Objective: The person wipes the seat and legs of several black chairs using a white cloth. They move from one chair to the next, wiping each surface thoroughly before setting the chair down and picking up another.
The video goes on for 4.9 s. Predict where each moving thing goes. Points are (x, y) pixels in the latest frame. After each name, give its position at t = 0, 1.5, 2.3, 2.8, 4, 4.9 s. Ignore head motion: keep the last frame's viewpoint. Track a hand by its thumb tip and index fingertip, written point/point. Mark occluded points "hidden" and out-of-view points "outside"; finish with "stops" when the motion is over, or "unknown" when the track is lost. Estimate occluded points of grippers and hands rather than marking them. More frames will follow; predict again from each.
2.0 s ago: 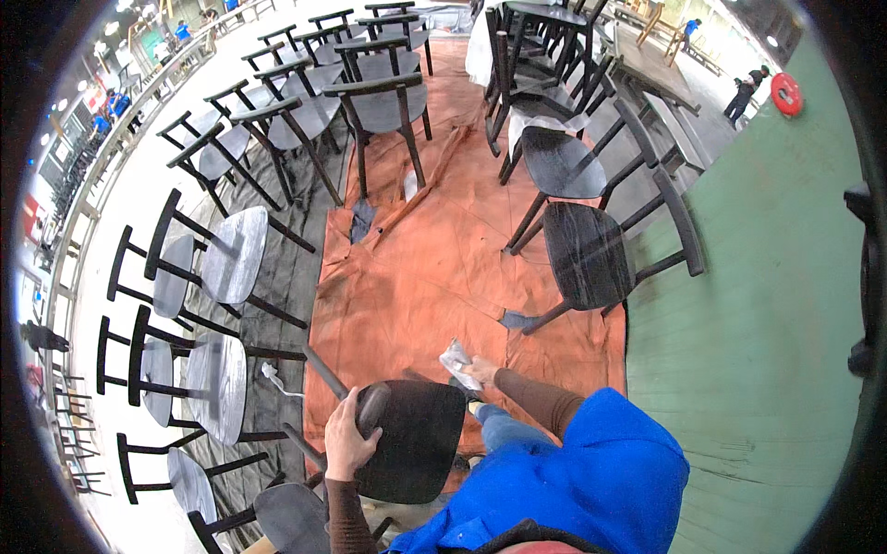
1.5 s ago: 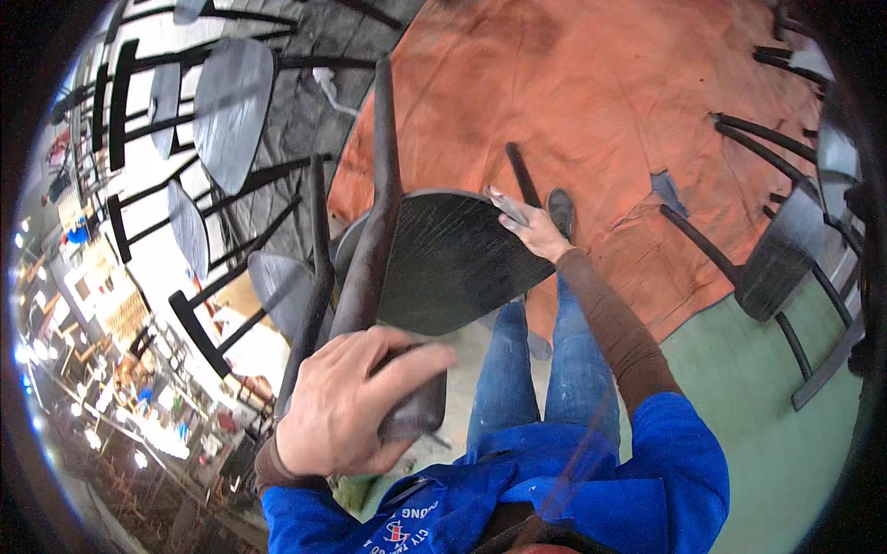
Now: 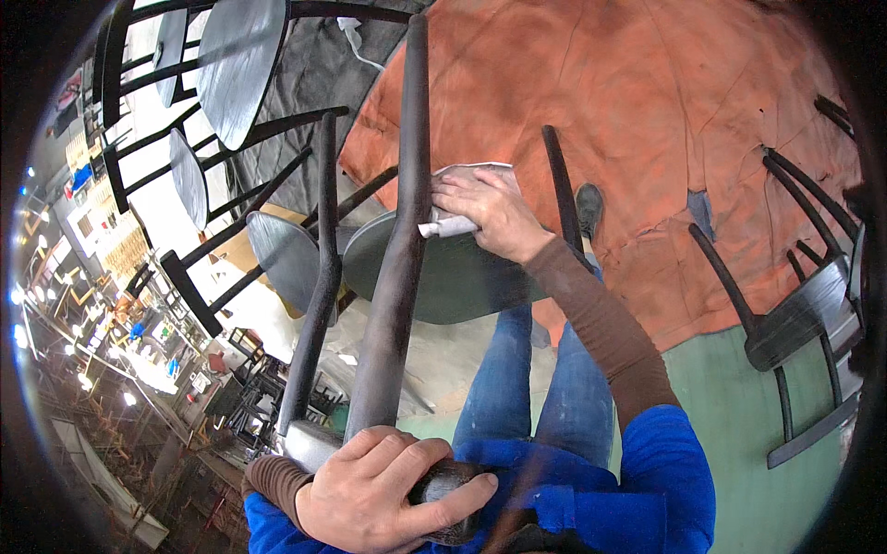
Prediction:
black wooden chair: (437, 270) (475, 265) (476, 269) (474, 259) (471, 253) (396, 148)
white cloth: (468, 198) (559, 246) (501, 220) (538, 226) (583, 239) (506, 123)
left hand: (451, 503)/(497, 481) (456, 507)/(486, 482) (443, 501)/(467, 482) (437, 498)/(458, 478) (430, 493)/(400, 465) outside
right hand: (494, 222)/(454, 201) (556, 260)/(553, 229) (517, 245)/(508, 215) (546, 246)/(537, 205) (561, 237)/(546, 209) (494, 128)/(493, 104)

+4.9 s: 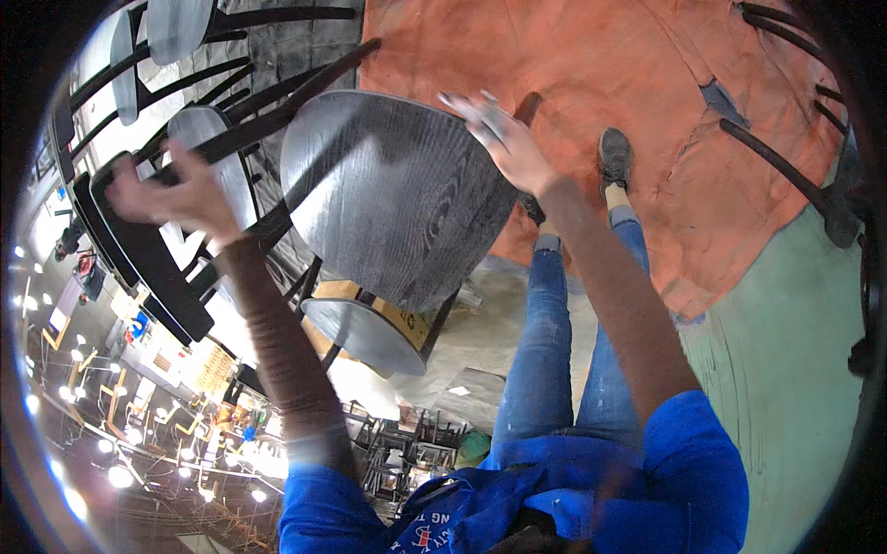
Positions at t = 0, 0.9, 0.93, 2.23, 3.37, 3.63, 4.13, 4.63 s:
white cloth: (478, 116) (314, 94) (317, 97) (522, 176) (356, 88) (316, 98) (568, 226) (499, 138)
left hand: (194, 127)/(142, 149) (381, 133)/(344, 134) (381, 133)/(344, 134) unknown
right hand: (470, 128)/(456, 104) (344, 112)/(341, 103) (335, 113)/(339, 108) (504, 182)/(508, 147) (366, 98)/(352, 91) (322, 107)/(330, 105) (560, 229)/(563, 209) (492, 136)/(489, 118)

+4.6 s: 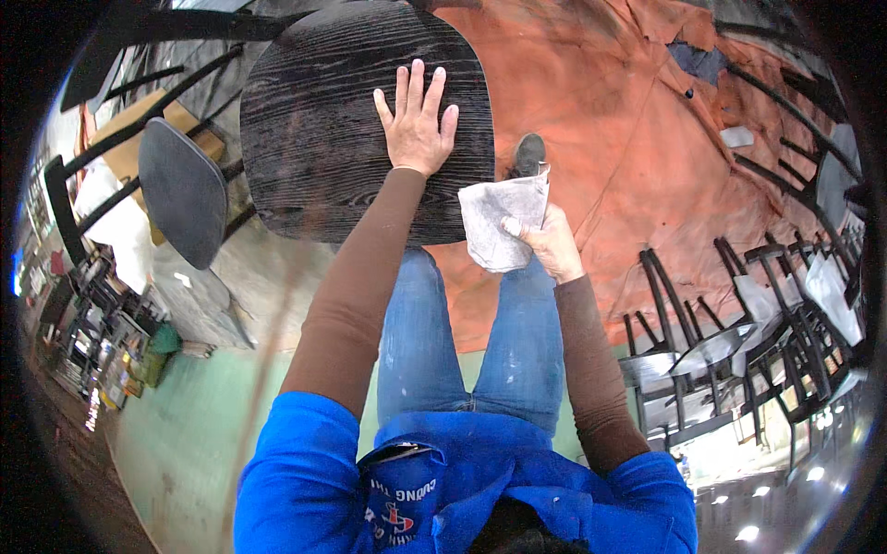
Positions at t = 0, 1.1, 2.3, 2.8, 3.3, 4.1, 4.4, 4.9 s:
white cloth: (500, 220) (478, 237) (466, 219) (420, 230) (401, 238) (294, 205) (330, 231) (314, 217)
left hand: (453, 106)/(441, 72) (483, 242)/(491, 233) (485, 221)/(453, 219) (420, 221)/(394, 222) (406, 234)/(383, 232) (305, 211)/(297, 202) (332, 229)/(316, 223) (319, 218)/(305, 213)
right hand: (505, 221)/(504, 198) (317, 186)/(286, 168) (317, 177)/(288, 150) (324, 177)/(293, 150) (329, 175)/(295, 149) (333, 179)/(303, 150) (337, 180)/(308, 150) (366, 191)/(331, 167)

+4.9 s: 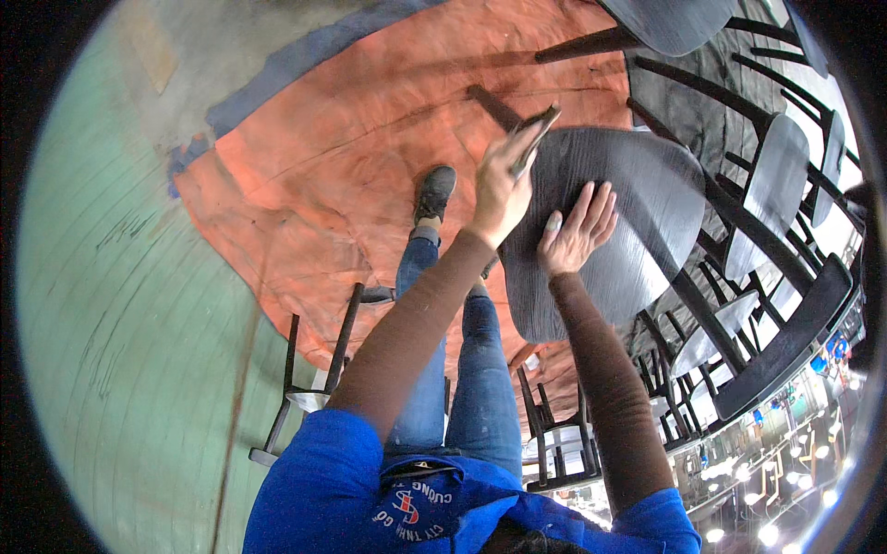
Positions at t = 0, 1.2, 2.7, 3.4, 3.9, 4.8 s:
white cloth: (534, 138) (545, 136) (657, 153) (665, 152) (535, 132) (499, 333)
left hand: (534, 149)/(539, 123) (579, 151)/(593, 138) (669, 176)/(676, 181) (667, 162)/(673, 162) (524, 147)/(545, 129) (504, 325)/(500, 314)
right hand: (554, 211)/(593, 183) (539, 225)/(570, 195) (604, 207)/(642, 214) (609, 205)/(644, 211) (611, 202)/(648, 209) (626, 194)/(661, 200)

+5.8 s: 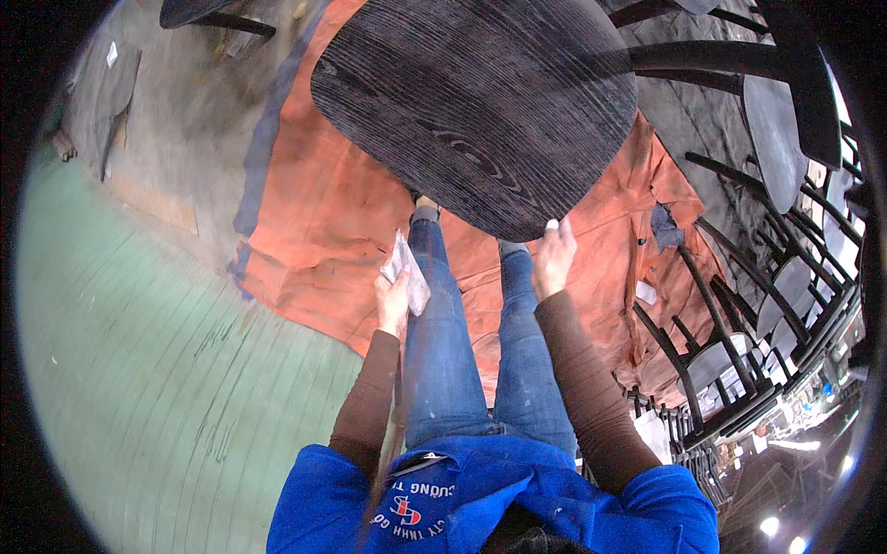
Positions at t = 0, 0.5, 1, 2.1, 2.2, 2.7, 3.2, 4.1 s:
white cloth: (406, 271) (390, 251) (329, 250) (418, 198) (521, 264) (541, 208) (563, 203) (561, 167)
left hand: (408, 269)/(403, 257) (388, 247)/(387, 240) (324, 245)/(329, 243) (415, 184)/(417, 180) (511, 241)/(517, 239) (528, 211)/(524, 192) (525, 171)/(527, 163) (535, 167)/(532, 157)
right hand: (548, 223)/(547, 203) (473, 207)/(456, 193) (383, 97)/(366, 86) (582, 214)/(563, 210) (597, 221)/(579, 216) (621, 231)/(594, 210) (583, 215)/(578, 177) (573, 162)/(570, 147)

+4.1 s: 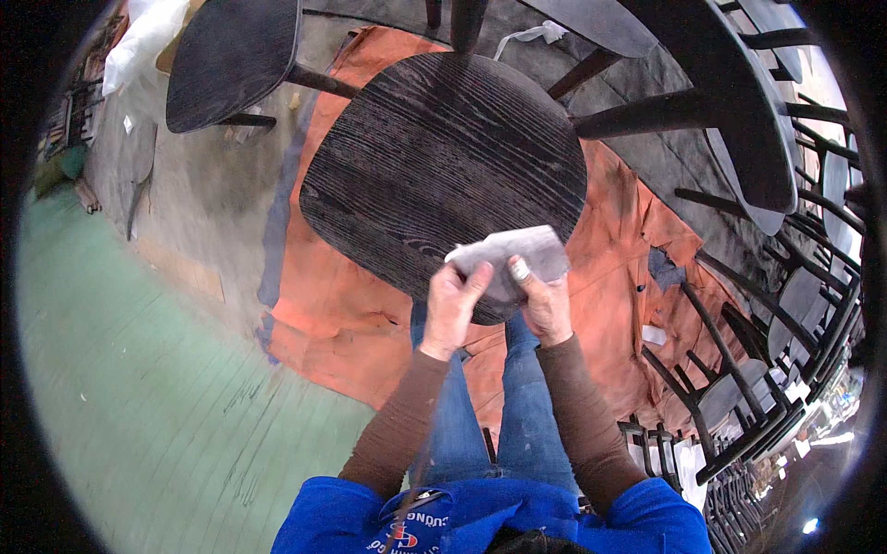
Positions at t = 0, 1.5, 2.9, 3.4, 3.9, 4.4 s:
white cloth: (510, 259) (557, 147) (509, 112) (519, 123) (441, 103) (396, 105)
left hand: (485, 264)/(487, 251) (343, 166)/(315, 156) (344, 168)/(315, 156) (347, 168)/(317, 155) (343, 167)/(315, 154) (339, 167)/(312, 155)
right hand: (517, 255)/(518, 238) (533, 144)/(544, 105) (485, 131)/(479, 90) (505, 146)/(498, 104) (435, 121)/(425, 84) (389, 119)/(381, 88)

